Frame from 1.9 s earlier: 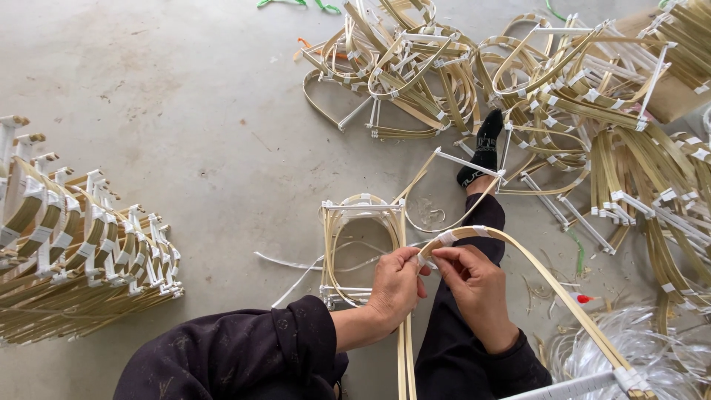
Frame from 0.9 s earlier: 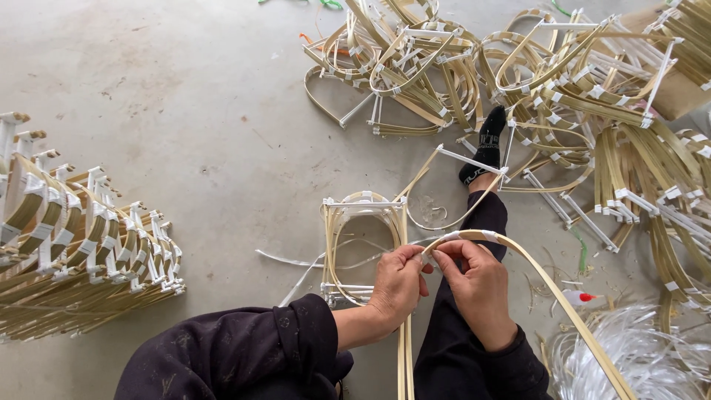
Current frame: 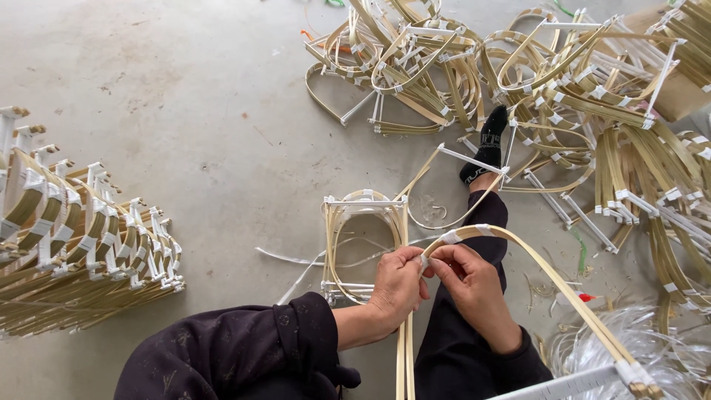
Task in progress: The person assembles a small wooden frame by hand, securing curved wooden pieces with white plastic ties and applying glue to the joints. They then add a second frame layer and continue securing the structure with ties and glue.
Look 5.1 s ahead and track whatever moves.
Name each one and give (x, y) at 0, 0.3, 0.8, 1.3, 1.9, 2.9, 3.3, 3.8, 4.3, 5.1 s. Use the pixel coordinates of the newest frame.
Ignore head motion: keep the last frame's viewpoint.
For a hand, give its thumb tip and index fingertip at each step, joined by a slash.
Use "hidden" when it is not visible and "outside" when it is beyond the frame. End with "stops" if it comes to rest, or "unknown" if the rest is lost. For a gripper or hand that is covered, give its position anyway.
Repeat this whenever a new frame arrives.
U-shaped bamboo frame with white crossbar: (498, 287) (497, 290) (495, 289) (493, 291) (475, 297) (430, 307) (368, 234) (381, 260) (403, 264) (363, 259)
green-handled scissors: hidden hidden (508, 352) (508, 352) (508, 352) (508, 352) (503, 346) (524, 349) (492, 333) (508, 365)
left hand: (420, 254)/(435, 260) (419, 257)/(433, 262) (412, 247)/(424, 249) (410, 248)/(420, 249) (423, 259)/(434, 261) (428, 286)/(437, 303) (433, 266)/(436, 271) (463, 276)/(463, 282) (472, 288)/(471, 294) (434, 293)/(441, 270)
right hand: (435, 262)/(432, 257) (435, 262)/(435, 255) (415, 267)/(432, 243) (414, 262)/(428, 241) (422, 282)/(431, 262) (464, 333)/(461, 336) (501, 348)/(507, 336) (510, 351)/(527, 343) (475, 335)/(502, 331) (551, 296)/(578, 299)

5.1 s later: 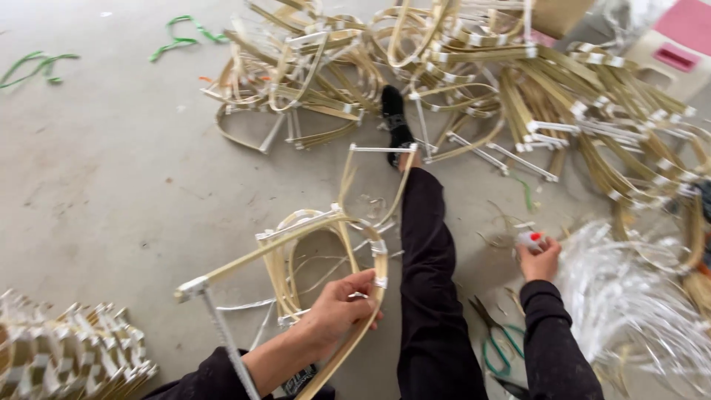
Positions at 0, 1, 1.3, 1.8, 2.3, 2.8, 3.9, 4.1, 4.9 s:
U-shaped bamboo frame with white crossbar: (294, 294) (289, 306) (294, 306) (296, 304) (297, 307) (314, 312) (308, 289) (325, 272) (313, 267)
white glue bottle with red cap: (530, 240) (427, 275) (422, 274) (419, 273) (419, 274) (415, 276) (519, 239) (536, 253) (494, 246)
left hand: (372, 302)/(379, 273) (343, 318)/(347, 285) (344, 318)/(346, 283) (342, 320)/(342, 281) (341, 318)/(338, 277) (340, 318)/(332, 276) (273, 286)/(256, 266) (265, 264)/(245, 248) (277, 269)/(259, 254)
right hand: (517, 244)/(542, 238) (434, 274)/(426, 260) (427, 273)/(421, 260) (423, 271)/(419, 262) (424, 271)/(420, 263) (418, 275)/(416, 265) (512, 247)/(523, 235) (523, 256)/(538, 250) (385, 187)/(404, 168)

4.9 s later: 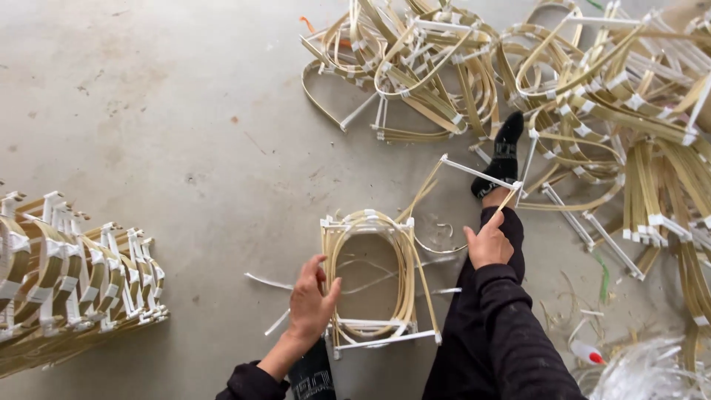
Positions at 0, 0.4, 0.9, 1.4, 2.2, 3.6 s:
U-shaped bamboo frame with white crossbar: (458, 206) (465, 196) (366, 274) stops
U-shaped bamboo frame with white crossbar: (570, 174) (570, 174) (570, 174) (581, 170) (363, 284) (363, 284)
left hand: (337, 280)/(323, 255) (328, 269)/(320, 252) (319, 268)/(313, 253) (324, 272)/(315, 250) (312, 271)/(312, 256) (301, 264)/(304, 251)
right hand: (467, 228)/(496, 216) (488, 233)/(513, 197) (519, 215)/(527, 196) (559, 215)/(563, 212) (512, 224)/(513, 206) unknown

